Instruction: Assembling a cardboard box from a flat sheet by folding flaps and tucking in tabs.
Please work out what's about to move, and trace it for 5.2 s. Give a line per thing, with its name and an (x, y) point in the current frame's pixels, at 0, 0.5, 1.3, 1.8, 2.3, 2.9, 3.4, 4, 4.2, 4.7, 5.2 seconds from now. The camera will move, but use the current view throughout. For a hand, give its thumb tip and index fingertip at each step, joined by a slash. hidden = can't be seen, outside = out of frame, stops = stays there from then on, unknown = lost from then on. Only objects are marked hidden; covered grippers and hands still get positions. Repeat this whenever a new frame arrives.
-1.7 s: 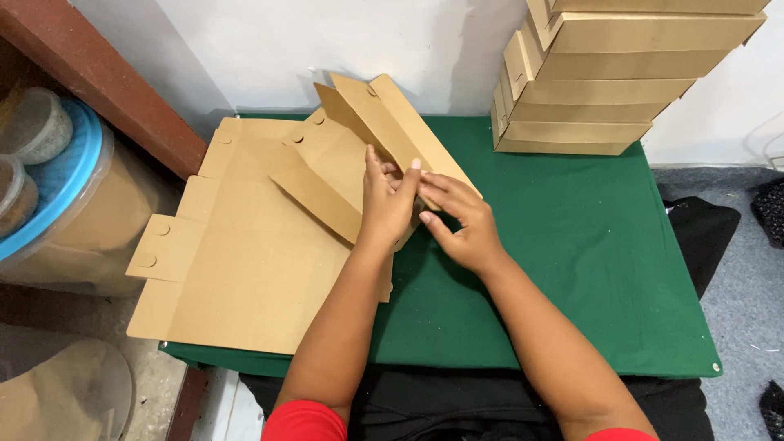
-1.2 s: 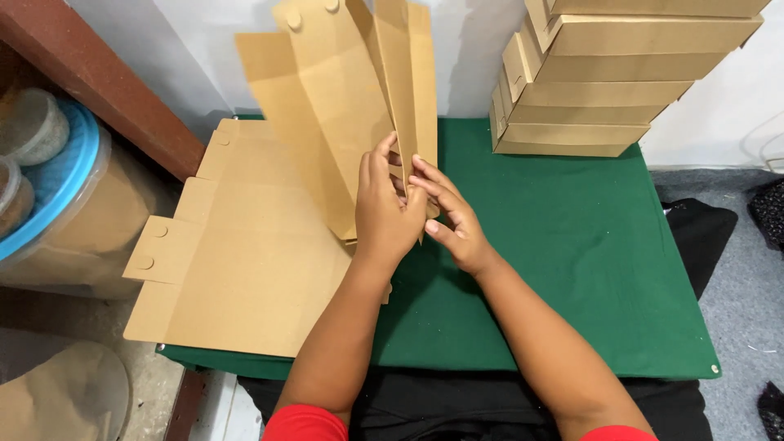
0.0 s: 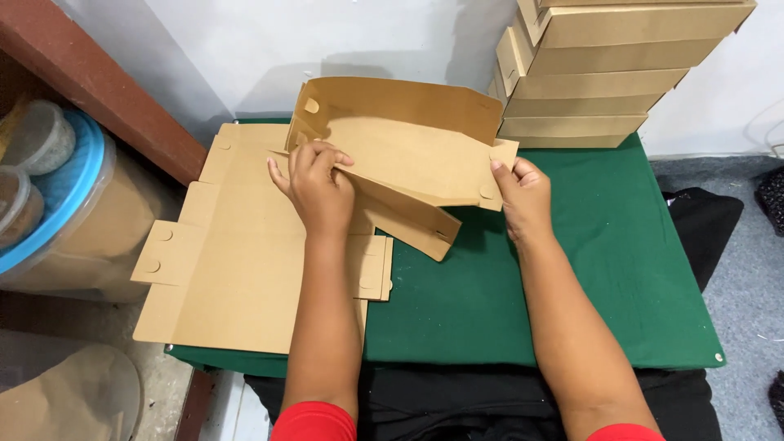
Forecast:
brown cardboard box with hinged lid: (394, 157) (365, 187) (366, 190) (352, 192) (362, 186) (348, 183) (358, 180) stops
left hand: (331, 167)/(350, 170) (454, 168)/(449, 117) (464, 225)/(441, 165) (411, 181)/(417, 174) (439, 181)/(440, 175) (419, 177)/(407, 179) (424, 179)/(421, 180) (427, 180)/(423, 182) (428, 181)/(426, 180) (432, 182)/(431, 176) (422, 205)/(428, 178)
right hand: (498, 163)/(495, 163) (477, 174)/(479, 178) (481, 170)/(483, 173) (474, 176)/(477, 179) (459, 178)/(467, 175) (437, 177)/(437, 178) (441, 180)/(450, 192) (438, 180)/(451, 194) (437, 180)/(445, 192) (442, 178)/(438, 177) (429, 197)/(446, 190)

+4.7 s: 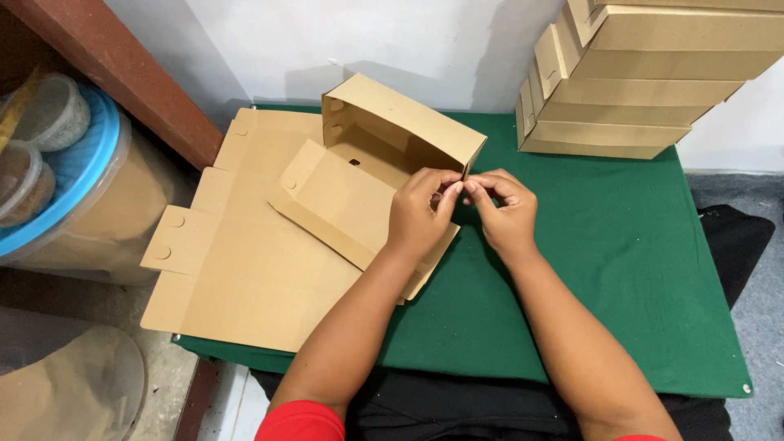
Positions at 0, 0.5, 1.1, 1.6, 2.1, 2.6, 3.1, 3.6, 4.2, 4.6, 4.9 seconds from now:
left hand: (460, 185)/(459, 179) (445, 208)/(454, 181) (434, 196)/(437, 188) (435, 192)/(438, 183) (438, 193)/(442, 185) (439, 194)/(444, 183) (443, 194)/(449, 185) (441, 192)/(443, 188) (441, 190)/(442, 182) (442, 188)/(431, 174) (456, 215)/(452, 201)
right hand: (469, 182)/(466, 180) (452, 200)/(471, 194) (468, 191)/(472, 197) (460, 197)/(466, 203) (460, 192)/(463, 201) (458, 196)/(465, 197) (456, 195)/(460, 196) (458, 198)/(461, 197) (450, 198)/(449, 193) (457, 206)/(447, 199) (459, 191)/(470, 153)

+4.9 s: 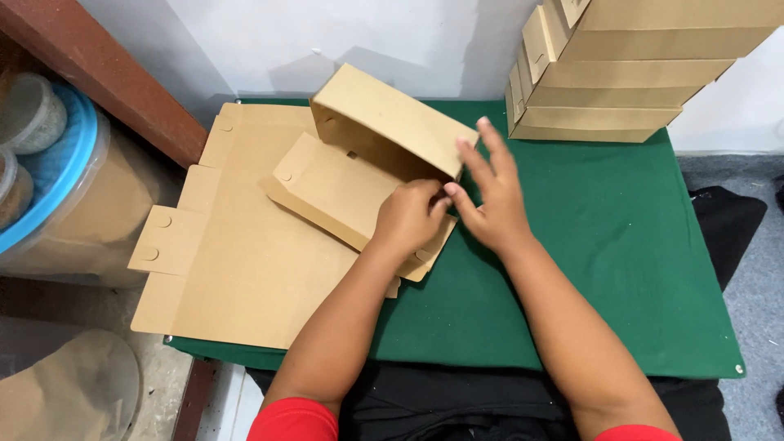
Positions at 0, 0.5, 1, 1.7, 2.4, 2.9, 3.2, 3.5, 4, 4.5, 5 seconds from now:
brown cardboard box with hinged lid: (374, 164) (361, 137) (345, 72) (405, 138) (391, 119) (397, 97) (383, 110) (371, 113) (382, 115) (389, 120) (392, 118)
left hand: (447, 204)/(443, 191) (401, 150)/(395, 122) (393, 166)/(414, 132) (405, 193)/(398, 197) (389, 153)/(361, 110) (387, 145)/(382, 108) (392, 150)/(375, 129) (405, 176)/(399, 163) (383, 138)/(385, 139) (403, 159)/(411, 157) (443, 176)/(432, 174)
right hand: (449, 180)/(458, 141) (424, 202)/(434, 168) (467, 179)/(476, 137) (492, 166)/(491, 133) (480, 189)/(469, 144) (505, 153)/(508, 135) (494, 165)/(493, 167) (463, 180)/(448, 177) (473, 179)/(467, 170) (478, 171)/(465, 162) (464, 179)/(451, 168)

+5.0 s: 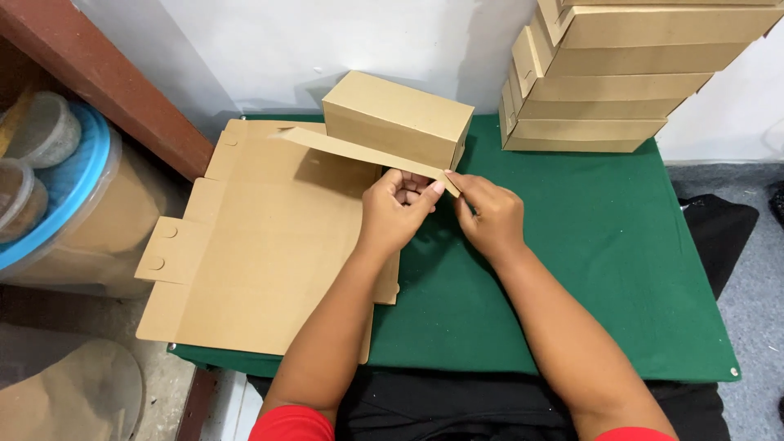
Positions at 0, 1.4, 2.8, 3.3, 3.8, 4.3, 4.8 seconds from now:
left hand: (439, 187)/(428, 185) (438, 186)/(430, 188) (445, 185)/(441, 184) (445, 184)/(440, 179) (446, 187)/(447, 177) (450, 189)/(449, 172) (453, 187)/(442, 182)
right hand: (459, 189)/(446, 178) (455, 185)/(455, 184) (455, 181)/(453, 182) (455, 184)/(455, 185) (458, 180)/(457, 185) stops

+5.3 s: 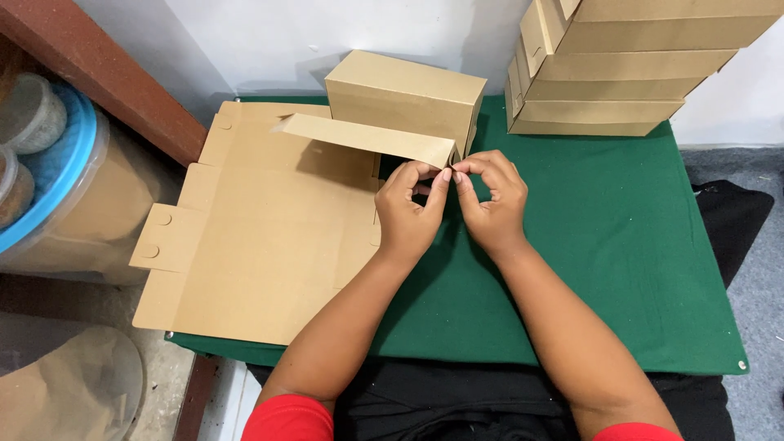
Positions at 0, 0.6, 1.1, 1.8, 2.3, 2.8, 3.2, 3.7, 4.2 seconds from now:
brown cardboard box with hinged lid: (393, 114) (390, 112) (389, 122) (351, 66) (429, 96) (416, 113) (400, 130) (389, 123) (388, 124)
left hand: (447, 170)/(440, 174) (436, 165)/(430, 167) (370, 138)/(345, 124) (406, 161)/(404, 136) (425, 171)/(451, 165) (469, 196)/(466, 164) (473, 202)/(470, 192) (444, 184)/(440, 184) (431, 194)/(437, 195)
right hand: (457, 169)/(455, 171) (453, 177)/(444, 172) (431, 194)/(438, 165) (447, 193)/(450, 144) (530, 157)/(534, 114) (491, 161)/(508, 131) (495, 162)/(489, 161) (475, 170)/(473, 170) (458, 198)/(458, 196)

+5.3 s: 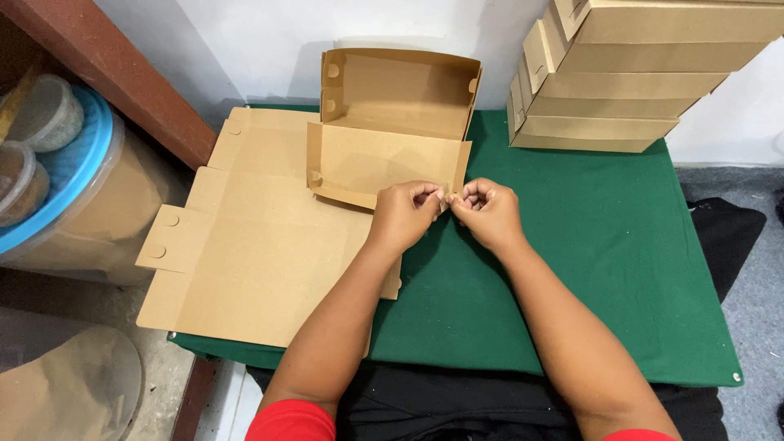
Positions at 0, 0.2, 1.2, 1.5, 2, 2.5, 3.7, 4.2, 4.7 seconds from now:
right hand: (456, 202)/(461, 204) (452, 198)/(456, 200) (453, 196)/(455, 196) (453, 191)/(455, 193) (458, 190)/(461, 192) (454, 191)/(457, 192) (456, 190)/(456, 189) (449, 189)/(450, 190) (445, 191)/(444, 189)

